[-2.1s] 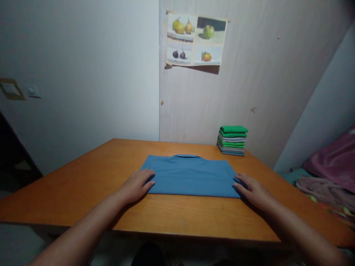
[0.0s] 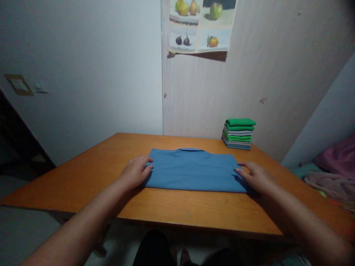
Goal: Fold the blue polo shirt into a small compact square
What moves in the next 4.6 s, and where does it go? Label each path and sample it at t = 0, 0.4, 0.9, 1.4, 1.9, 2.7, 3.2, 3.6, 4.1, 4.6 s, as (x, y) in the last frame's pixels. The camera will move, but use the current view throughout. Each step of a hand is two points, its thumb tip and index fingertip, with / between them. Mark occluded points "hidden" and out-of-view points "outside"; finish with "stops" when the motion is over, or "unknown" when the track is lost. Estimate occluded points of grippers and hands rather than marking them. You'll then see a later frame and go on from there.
left hand: (153, 167)/(154, 164) (156, 190)/(159, 177) (147, 186)/(153, 180) (142, 179)/(143, 182) (149, 150)/(148, 152) (149, 158)/(148, 153) (166, 153)/(167, 154) (192, 165)/(191, 158) (192, 170)/(190, 159) unknown
right hand: (236, 170)/(236, 166) (233, 189)/(230, 175) (245, 188)/(237, 178) (250, 181)/(248, 184) (237, 158)/(237, 159) (230, 157)/(232, 160) (235, 153)/(237, 151) (193, 164)/(193, 158) (199, 167)/(199, 158) (230, 163)/(232, 159)

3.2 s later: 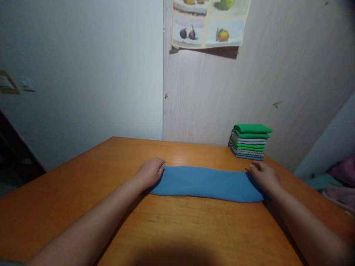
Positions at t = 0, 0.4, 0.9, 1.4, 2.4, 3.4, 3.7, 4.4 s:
left hand: (166, 166)/(167, 165) (197, 182)/(195, 170) (197, 187)/(194, 171) unknown
right hand: (249, 166)/(250, 163) (199, 180)/(198, 170) (207, 183)/(206, 170) (243, 178)/(244, 172) (232, 177)/(236, 169) (196, 177)/(199, 168) (197, 180)/(200, 170) (190, 178)/(195, 167)

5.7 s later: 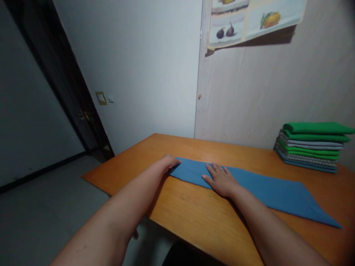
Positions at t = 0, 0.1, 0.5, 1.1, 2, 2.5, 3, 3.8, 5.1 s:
blue polo shirt: (239, 184) (238, 184) (238, 184) (240, 182) (251, 185) (249, 183) (245, 181) stops
left hand: (182, 163)/(176, 163) (184, 164)/(178, 164) (181, 161)/(179, 162) (193, 156)/(188, 155) (219, 166)/(217, 166) (201, 156)/(201, 157) (209, 155)/(205, 161) (212, 168)/(217, 169) (195, 154)/(199, 151)

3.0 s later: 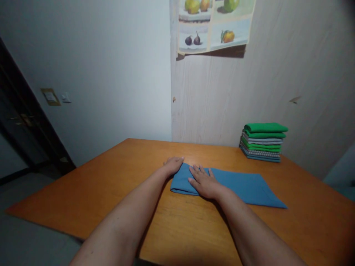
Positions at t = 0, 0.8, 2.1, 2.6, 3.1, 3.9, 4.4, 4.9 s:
blue polo shirt: (221, 183) (221, 183) (221, 183) (221, 183) (221, 183) (217, 181) (213, 182) (201, 181)
left hand: (186, 159)/(183, 165) (189, 172)/(194, 172) (172, 159)/(175, 156) (194, 185)/(197, 177) (197, 188)/(199, 179) (199, 190)/(201, 180) stops

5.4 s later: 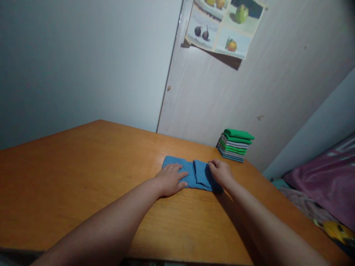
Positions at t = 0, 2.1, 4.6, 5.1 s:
blue polo shirt: (191, 174) (192, 175) (174, 169) (179, 169)
left hand: (187, 186)/(188, 175) (187, 186)/(188, 175) (167, 158)/(166, 149) (180, 169)/(177, 158)
right hand: (210, 163)/(208, 165) (217, 173)/(221, 182) unknown

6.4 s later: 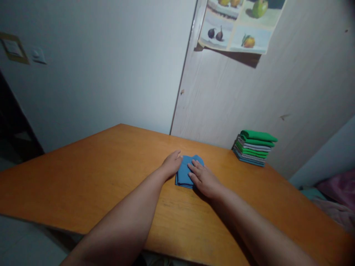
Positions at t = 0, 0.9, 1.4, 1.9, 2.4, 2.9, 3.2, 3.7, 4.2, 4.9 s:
blue polo shirt: (188, 170) (199, 177) (200, 176) (201, 175) (201, 175) (201, 175) (201, 175) (202, 174) (201, 172) (211, 169)
left hand: (182, 157)/(182, 152) (189, 162)/(185, 170) (193, 173)/(185, 173) (196, 165)/(196, 157) (196, 173)/(193, 160) (195, 173)/(190, 160) (196, 171)/(192, 159) (198, 191)/(201, 186) (200, 183)/(199, 184) (213, 166)/(211, 161)
right hand: (190, 174)/(188, 165) (212, 187)/(217, 195) (207, 189)/(215, 197) unknown

